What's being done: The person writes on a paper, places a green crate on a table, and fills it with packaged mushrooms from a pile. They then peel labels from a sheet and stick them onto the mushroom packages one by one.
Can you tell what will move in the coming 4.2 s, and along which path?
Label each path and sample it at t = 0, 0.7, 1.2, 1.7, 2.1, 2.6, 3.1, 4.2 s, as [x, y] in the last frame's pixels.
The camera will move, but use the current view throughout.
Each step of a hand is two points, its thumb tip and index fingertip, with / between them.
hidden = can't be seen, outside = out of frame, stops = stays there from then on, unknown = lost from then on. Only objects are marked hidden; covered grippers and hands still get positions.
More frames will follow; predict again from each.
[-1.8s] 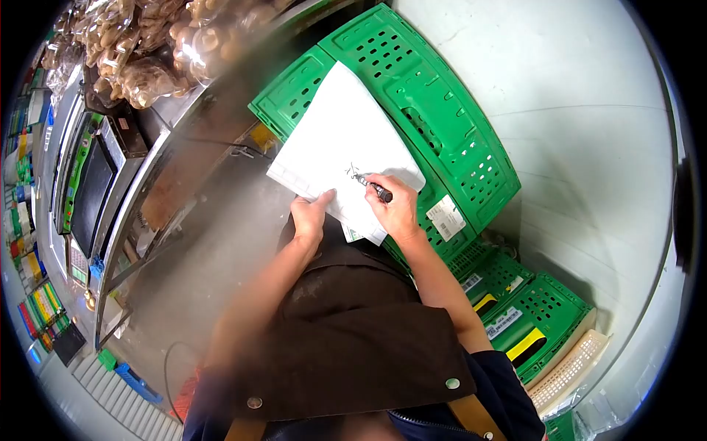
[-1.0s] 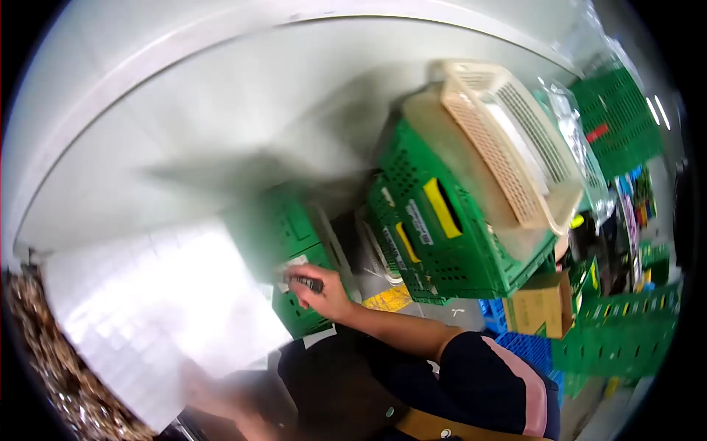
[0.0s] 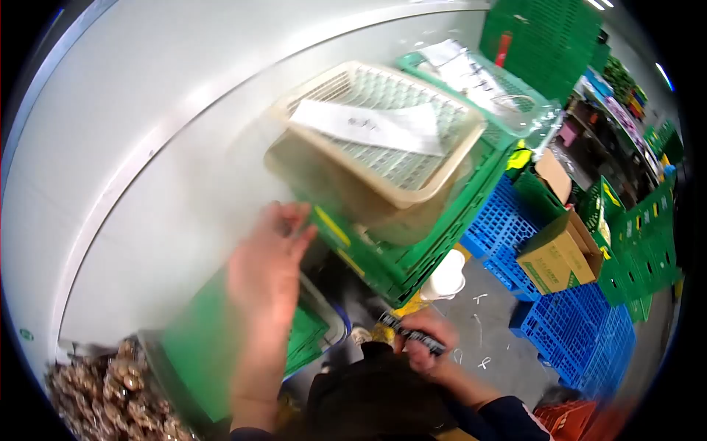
black marker pen: [414, 334] [318, 401] [385, 391] [488, 287] [491, 65] hidden hidden hidden
left hand: [241, 240]/[277, 203] [235, 391]/[263, 366] [323, 384]/[277, 343] [459, 281]/[430, 248] [439, 307]/[436, 288] [373, 379]/[388, 380] [353, 412]/[365, 416] [243, 398]/[242, 396]
right hand: [400, 339]/[399, 323] [324, 406]/[312, 397] [371, 397]/[365, 384] [489, 302]/[486, 288] [498, 75]/[491, 60] [438, 201]/[415, 203] [394, 421]/[395, 420] [219, 346]/[217, 333]

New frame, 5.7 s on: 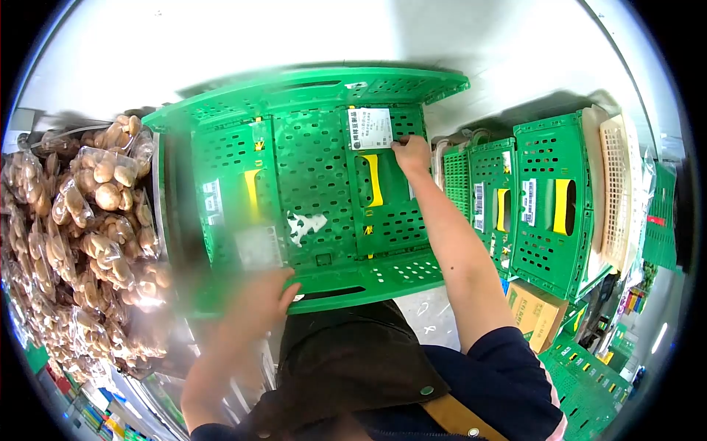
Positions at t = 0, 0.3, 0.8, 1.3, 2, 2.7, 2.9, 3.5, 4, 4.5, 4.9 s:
green folding crate: [309, 187] [308, 191] [294, 194] [277, 186] [308, 197] [314, 187] [312, 188] [313, 185] [310, 191] [294, 176] [294, 176]
white barcode tag: [370, 128] [369, 128] [346, 128] [373, 102] [478, 19] [578, 22] stops
white barcode tag: [258, 247] [258, 247] [258, 247] [258, 251] [448, 53] [574, 26] [581, 27] stops
left hand: [293, 288]/[289, 273] [291, 286]/[286, 270] [297, 291]/[291, 278] [297, 294]/[291, 287] [301, 294]/[295, 291] [303, 290]/[301, 282] [296, 249]/[300, 224] [285, 244]/[274, 237] [171, 235]/[171, 214] [162, 285]/[141, 273] [65, 379]/[64, 372]
right hand: [394, 143]/[401, 141] [386, 143]/[396, 146] [352, 146]/[350, 144] [247, 238]/[235, 233] [506, 35]/[523, 15] [607, 40]/[612, 61] [418, 145]/[416, 124] [363, 219]/[371, 216] [451, 210]/[461, 212] [363, 216]/[368, 210] [36, 261]/[36, 245]

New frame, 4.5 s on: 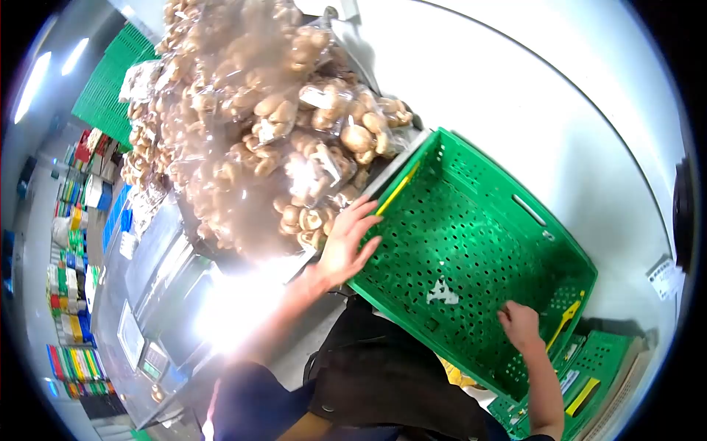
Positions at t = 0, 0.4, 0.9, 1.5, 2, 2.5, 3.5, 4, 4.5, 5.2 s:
clear pack of mushrooms: [141, 82] [141, 82] [138, 81] [138, 57] [128, 57] [240, 58] [449, 205] [452, 198] [437, 205] [433, 198]
clear pack of mushrooms: hidden hidden hidden hidden hidden [342, 118] [426, 248] [463, 239] [477, 232] [463, 224]
clear pack of mushrooms: hidden [221, 54] [228, 60] [227, 49] [217, 28] [444, 113] [524, 305] stops
left hand: [378, 240]/[379, 219] [157, 167]/[159, 163] [132, 93]/[138, 97] [146, 72]/[152, 70] [131, 75]/[142, 64] [232, 87]/[255, 76] [445, 223]/[439, 215] [442, 242]/[454, 204] [437, 231]/[451, 219] [435, 260]/[457, 234]
right hand: [501, 315]/[506, 314] [293, 95]/[302, 88] [236, 33]/[266, 38] [217, 52]/[240, 43] [205, 41]/[224, 29] [440, 126]/[449, 118] [434, 262]/[447, 236] [472, 266]/[491, 230] [460, 254]/[494, 245] [510, 304]/[540, 297]

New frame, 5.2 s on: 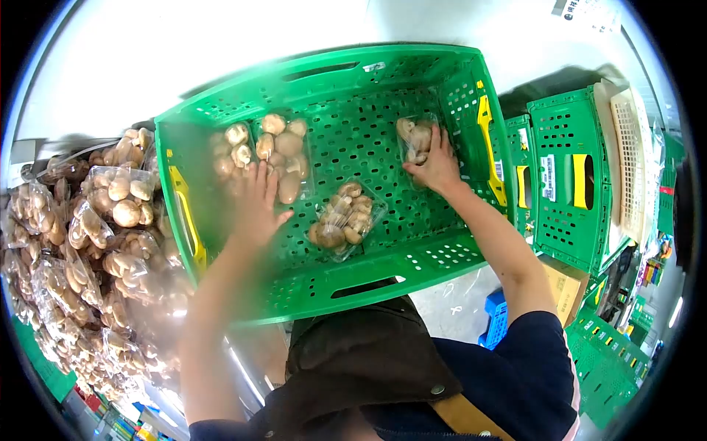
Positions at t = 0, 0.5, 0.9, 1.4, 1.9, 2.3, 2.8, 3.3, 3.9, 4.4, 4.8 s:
clear pack of mushrooms: [345, 219] [342, 224] [358, 128] [335, 137] stops
clear pack of mushrooms: [422, 146] [426, 117] stops
clear pack of mushrooms: hidden hidden hidden hidden [75, 286] [69, 293] [146, 273] [405, 157] [375, 134] stops
clear pack of mushrooms: hidden hidden hidden hidden [84, 353] [78, 351] [112, 316] [252, 262] [258, 239] [257, 236] [248, 235]
clear pack of mushrooms: hidden hidden hidden hidden hidden hidden hidden [362, 261] [362, 261] [329, 228] [293, 230]
left hand: [287, 211]/[275, 171] [298, 195]/[278, 159] [293, 193]/[274, 159] [175, 271]/[124, 255] [78, 349]/[82, 371] [83, 361]/[83, 375] [120, 344]/[98, 334] [230, 280]/[222, 252] [268, 254]/[258, 220] [269, 265]/[278, 250] [264, 259]/[267, 247]
right hand: [408, 163]/[434, 126] [356, 229]/[327, 200] [360, 134]/[377, 130] [193, 204]/[181, 168] [78, 307]/[73, 258] [88, 319]/[66, 280] [230, 313]/[187, 238] [429, 182]/[439, 147] [373, 202]/[373, 158] [349, 217]/[347, 198] [301, 222]/[300, 221]

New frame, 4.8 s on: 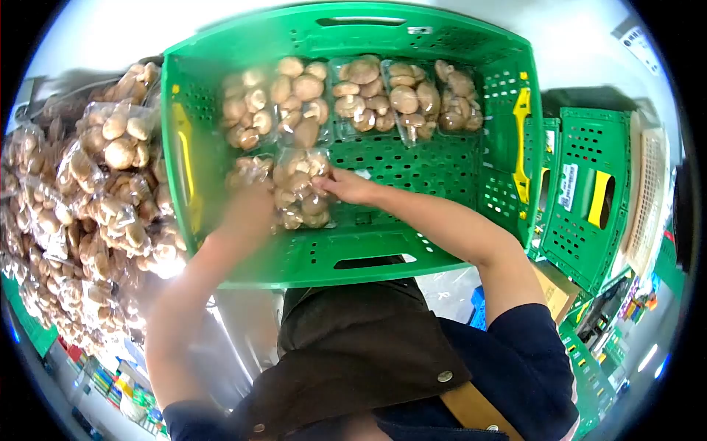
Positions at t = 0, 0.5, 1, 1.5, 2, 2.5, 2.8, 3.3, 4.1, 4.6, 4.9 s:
clear pack of mushrooms: hidden hidden hidden hidden hidden [107, 311] [110, 314] [96, 320] [141, 268] [386, 187] [378, 182]
clear pack of mushrooms: hidden hidden hidden hidden [112, 227] [104, 240] [108, 239] [108, 257] [261, 227] [441, 178] [431, 178]
left hand: [265, 216]/[270, 203] [395, 143]/[398, 96] [362, 126]/[382, 99] [359, 130]/[378, 110] [341, 161]/[344, 111] [95, 326]/[93, 326] [102, 321]/[94, 328] [104, 338]/[88, 337] [171, 314]/[110, 280] [384, 213]/[392, 163] [368, 205]/[395, 177]
right hand: [311, 180]/[309, 179] [420, 103]/[426, 62] [406, 133]/[398, 79] [410, 133]/[396, 87] [397, 134]/[385, 93] [101, 240]/[113, 211] [100, 239]/[114, 204] [106, 269]/[98, 219] [304, 303]/[287, 187] [456, 200]/[460, 172] [435, 189]/[451, 165]

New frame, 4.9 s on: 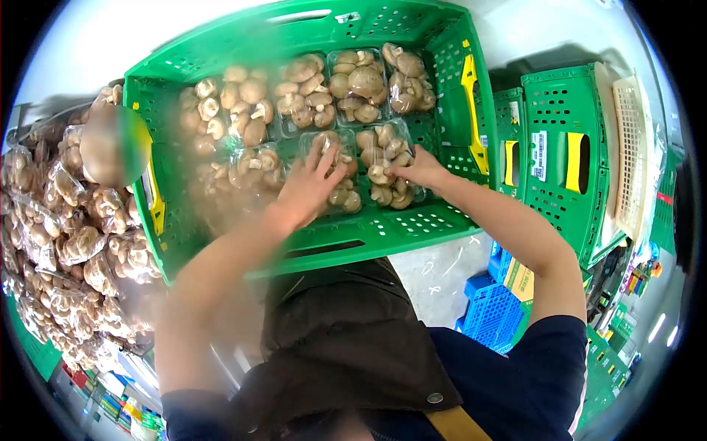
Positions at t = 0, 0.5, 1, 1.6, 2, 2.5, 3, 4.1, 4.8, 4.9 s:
clear pack of mushrooms: [330, 173] [325, 174] [313, 176] [313, 178] [313, 178] [313, 178] hidden hidden hidden hidden
clear pack of mushrooms: [389, 164] [389, 168] [368, 169] [353, 182] [366, 167] [366, 167] [366, 167] hidden hidden hidden
clear pack of mushrooms: hidden hidden hidden [79, 260] [98, 269] [105, 272] [211, 147] [418, 154] hidden hidden
left hand: [319, 196]/[342, 164] [310, 189]/[327, 168] [308, 186]/[321, 160] [90, 239]/[62, 244] [80, 274]/[75, 275] [87, 315]/[81, 309] [240, 257]/[221, 246] [364, 203]/[384, 189] [375, 153]/[362, 184] [396, 156]/[384, 188]
right hand: [388, 173]/[406, 148] [398, 167]/[397, 164] [377, 165]/[377, 163] [308, 173]/[300, 156] [203, 265]/[196, 253] [155, 257]/[156, 235] [223, 197]/[229, 111] [415, 207]/[412, 186] [677, 252]/[674, 248] [672, 232]/[672, 228]

